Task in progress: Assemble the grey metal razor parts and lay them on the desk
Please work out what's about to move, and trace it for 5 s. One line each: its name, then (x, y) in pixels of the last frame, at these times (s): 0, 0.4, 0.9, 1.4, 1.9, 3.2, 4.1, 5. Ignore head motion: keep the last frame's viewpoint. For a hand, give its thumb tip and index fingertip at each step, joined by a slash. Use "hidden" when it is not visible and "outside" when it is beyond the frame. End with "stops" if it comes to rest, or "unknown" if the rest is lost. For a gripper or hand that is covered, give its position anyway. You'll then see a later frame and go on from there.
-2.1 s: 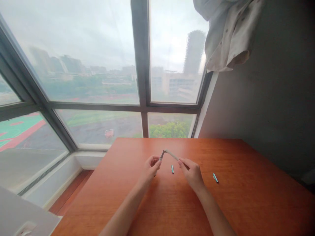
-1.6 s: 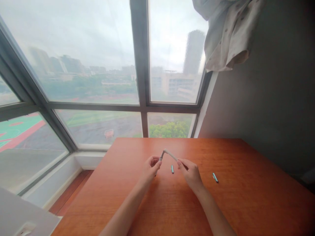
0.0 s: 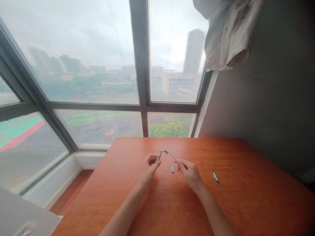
left hand: (162, 161)/(159, 159) (161, 160)/(158, 159) (162, 159)/(160, 158) (160, 158)/(159, 158) (159, 159)/(159, 159) (160, 159)/(160, 161) (160, 160)/(161, 161) (163, 161)/(164, 164)
right hand: (179, 161)/(176, 170) (179, 161)/(178, 170) (180, 160)/(179, 168) (180, 161)/(178, 169) (180, 160)/(178, 166) (180, 160)/(176, 162) stops

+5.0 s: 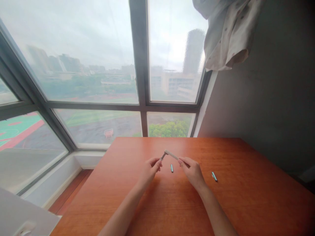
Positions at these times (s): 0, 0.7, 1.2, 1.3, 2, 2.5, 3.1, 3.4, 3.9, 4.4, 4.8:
left hand: (162, 161)/(163, 164) (160, 159)/(161, 161) (161, 160)/(162, 161) (161, 160)/(162, 161) (160, 160)/(161, 161) (161, 160)/(162, 161) (161, 159)/(162, 160) (160, 159)/(161, 160) (161, 160)/(161, 158) stops
right hand: (180, 161)/(176, 160) (181, 160)/(177, 160) (180, 160)/(177, 161) (180, 160)/(177, 160) (181, 160)/(177, 160) (180, 160)/(177, 161) (180, 160)/(177, 160) (181, 160)/(177, 160) (180, 159)/(178, 168) stops

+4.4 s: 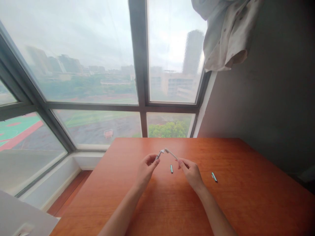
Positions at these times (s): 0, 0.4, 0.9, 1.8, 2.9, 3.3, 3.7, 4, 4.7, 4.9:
right hand: (180, 160)/(179, 169) (179, 160)/(178, 169) (179, 161)/(178, 169) (179, 161)/(177, 169) (179, 161)/(176, 165) (179, 161)/(175, 164) (180, 161)/(176, 165) (179, 161)/(175, 163) stops

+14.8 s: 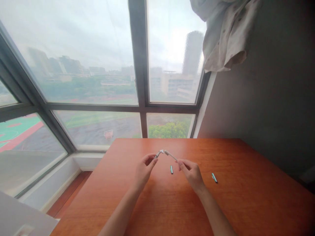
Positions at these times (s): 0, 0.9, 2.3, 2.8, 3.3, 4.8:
left hand: (158, 159)/(158, 157) (159, 161)/(159, 160) (158, 163)/(160, 162) (160, 163)/(161, 162) stops

